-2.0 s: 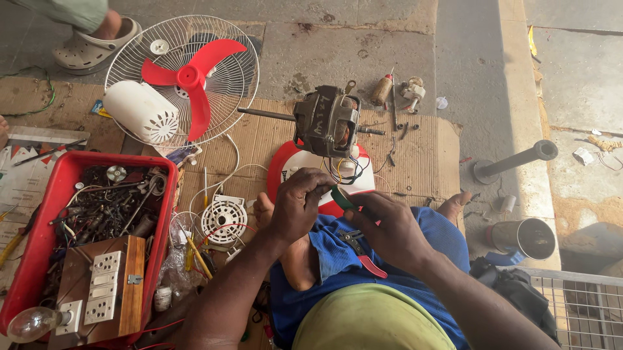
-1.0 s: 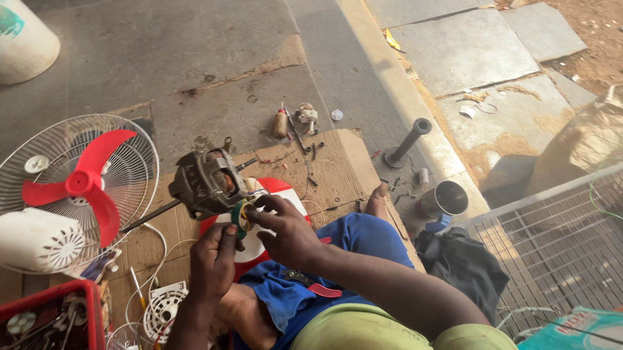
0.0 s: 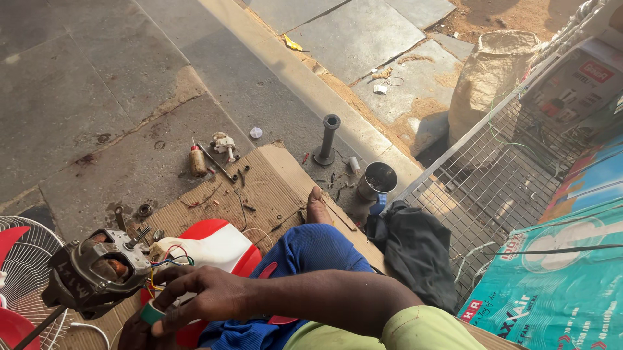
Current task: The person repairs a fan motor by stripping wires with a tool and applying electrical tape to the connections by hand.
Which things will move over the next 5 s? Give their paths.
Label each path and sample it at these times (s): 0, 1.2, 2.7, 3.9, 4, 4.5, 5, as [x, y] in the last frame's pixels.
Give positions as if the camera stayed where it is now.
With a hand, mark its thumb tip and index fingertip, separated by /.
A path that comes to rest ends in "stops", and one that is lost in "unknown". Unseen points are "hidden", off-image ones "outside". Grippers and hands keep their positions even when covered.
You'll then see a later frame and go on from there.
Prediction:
green electrical tape roll: [156, 313] [168, 277] [197, 275] [195, 282] [193, 282] hidden hidden
bundle of coloured motor wires: [164, 270] [171, 258] [196, 258] [196, 255] [194, 255] [198, 253] [194, 262]
left hand: [166, 309]/[173, 303] [172, 304]/[161, 293] [190, 283]/[192, 272] [192, 278]/[195, 270] [194, 276]/[199, 272] [191, 269]/[189, 266] [200, 282]/[198, 276]
right hand: [163, 329]/[162, 315] [188, 298]/[186, 290] [217, 277]/[218, 267] [204, 289]/[200, 270] [204, 289]/[201, 271] [212, 320]/[216, 316] [313, 260]/[309, 249]

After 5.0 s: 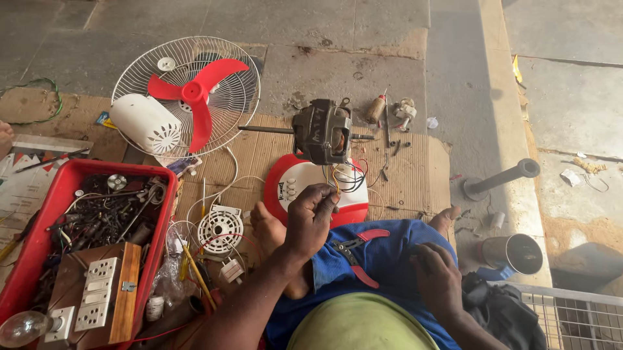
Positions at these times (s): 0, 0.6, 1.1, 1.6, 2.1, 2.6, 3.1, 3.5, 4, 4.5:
left hand: [337, 198]/[338, 193] [329, 200]/[333, 195] [326, 183]/[327, 178] [324, 177]/[330, 174] [329, 180]/[332, 177] [337, 186]/[339, 181] [343, 193]/[345, 183] [350, 195]/[353, 182] [349, 194]/[350, 190] [355, 195]/[357, 185]
right hand: [413, 258]/[418, 247] [350, 196]/[321, 182] [343, 182]/[336, 169] [337, 185]/[338, 177] [337, 187]/[340, 181] [348, 182]/[347, 174] [364, 185]/[365, 178] [362, 200]/[362, 195] [368, 193]/[363, 189] [362, 190]/[366, 182]

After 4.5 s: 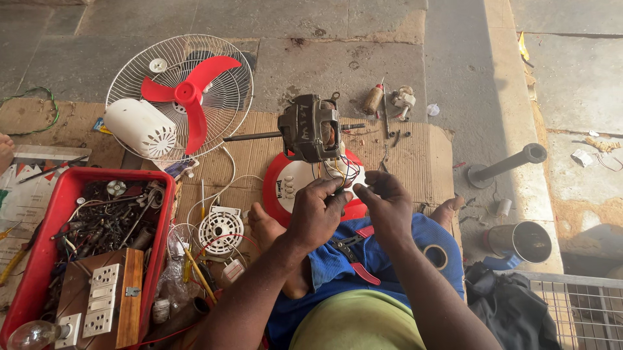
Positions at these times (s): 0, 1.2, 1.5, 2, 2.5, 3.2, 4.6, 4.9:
grey fan motor with shaft: [311, 128] [311, 128] [311, 128] [308, 129] [302, 127] [315, 119] [308, 116] [309, 113]
bundle of coloured motor wires: [345, 176] [347, 178] [347, 177] [342, 170] [343, 165] [338, 169] [344, 155] [342, 154]
left hand: [349, 192]/[351, 182] [359, 196]/[358, 193] [355, 190]/[357, 189] [334, 184]/[334, 172] [336, 180]/[337, 177] [332, 180]/[334, 168] [318, 171]/[326, 161] [323, 173]/[327, 163]
right hand: [357, 187]/[362, 178] [364, 179]/[358, 174] [360, 175]/[349, 175] [356, 158]/[348, 165] [353, 165]/[356, 156] [350, 176]/[341, 166] [422, 206]/[420, 200] [438, 275]/[439, 263]

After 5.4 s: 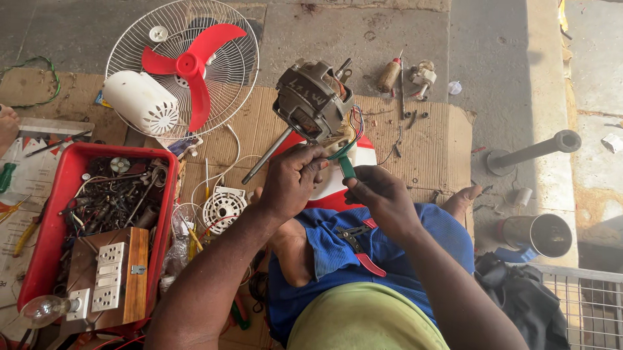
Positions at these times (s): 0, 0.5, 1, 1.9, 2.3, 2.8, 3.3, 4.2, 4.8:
green electrical tape roll: [348, 170] [335, 161] [334, 164] [374, 126] [378, 75] [371, 96] [372, 100] [370, 127] [362, 134]
bundle of coloured motor wires: [349, 142] [347, 139] [348, 141] [342, 145] [337, 146] [341, 147] [343, 148] [346, 148] [349, 144]
left hand: [324, 162]/[329, 152] [321, 160]/[324, 130] [323, 161]/[332, 145] [323, 163]/[331, 153] [325, 168]/[328, 147] [323, 158]/[326, 150] [320, 160]/[325, 154] [329, 165]/[328, 152] [335, 160]/[342, 147]
right hand: [352, 183]/[349, 176] [341, 177]/[340, 164] [343, 177]/[338, 165] [354, 135]/[370, 118] [349, 128]/[369, 82] [356, 132]/[364, 92] [355, 134]/[365, 96] [361, 133]/[364, 116] [370, 121]/[359, 118]

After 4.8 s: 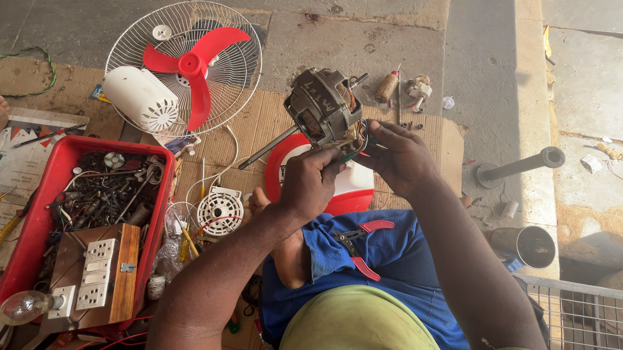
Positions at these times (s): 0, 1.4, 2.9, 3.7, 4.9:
green electrical tape roll: [370, 139] [365, 133] [361, 146] [361, 146] [336, 179]
grey fan motor with shaft: [323, 106] [322, 104] [321, 109] [311, 114] [320, 118]
bundle of coloured motor wires: [354, 149] [351, 150] [348, 157] [330, 159] [342, 159]
left hand: [340, 164]/[348, 151] [340, 160]/[346, 158] [342, 179]/[346, 170] [319, 174]/[323, 173] [328, 173]/[334, 163]
right hand: [376, 127]/[364, 123] [367, 151]/[359, 148] [353, 162]/[345, 162] [334, 162]/[332, 162] [350, 187]/[343, 177]

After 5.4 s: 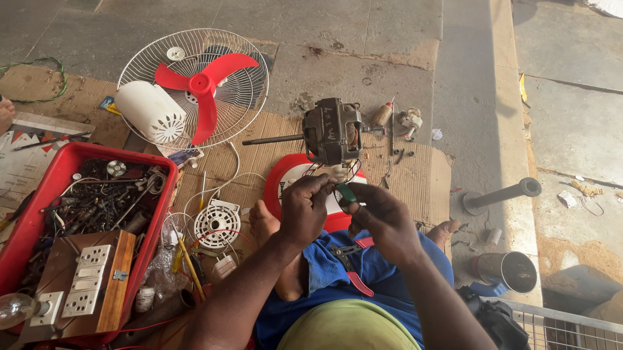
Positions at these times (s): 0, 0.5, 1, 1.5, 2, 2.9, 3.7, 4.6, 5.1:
green electrical tape roll: [346, 194] [343, 178] [345, 190] [352, 197] [350, 205] [339, 190] [356, 196] [359, 255] [361, 303]
bundle of coloured motor wires: [345, 175] [342, 172] [350, 176] [352, 180] [350, 181] [344, 175] [349, 177] [339, 170] [347, 161]
left hand: [329, 185]/[335, 180] [348, 195]/[347, 197] [338, 178]/[337, 198] [343, 191]/[342, 185] [342, 192]/[341, 192] [339, 198]/[344, 197] [347, 191]/[347, 180] [339, 182]/[338, 179] [346, 180]/[344, 179]
right hand: [354, 207]/[350, 190] [343, 176]/[356, 169] [360, 186]/[352, 176] [350, 211]/[346, 195] [351, 220]/[350, 205] [352, 205]/[367, 174] [354, 210]/[354, 190] [340, 198]/[339, 189] [337, 271]/[337, 269]

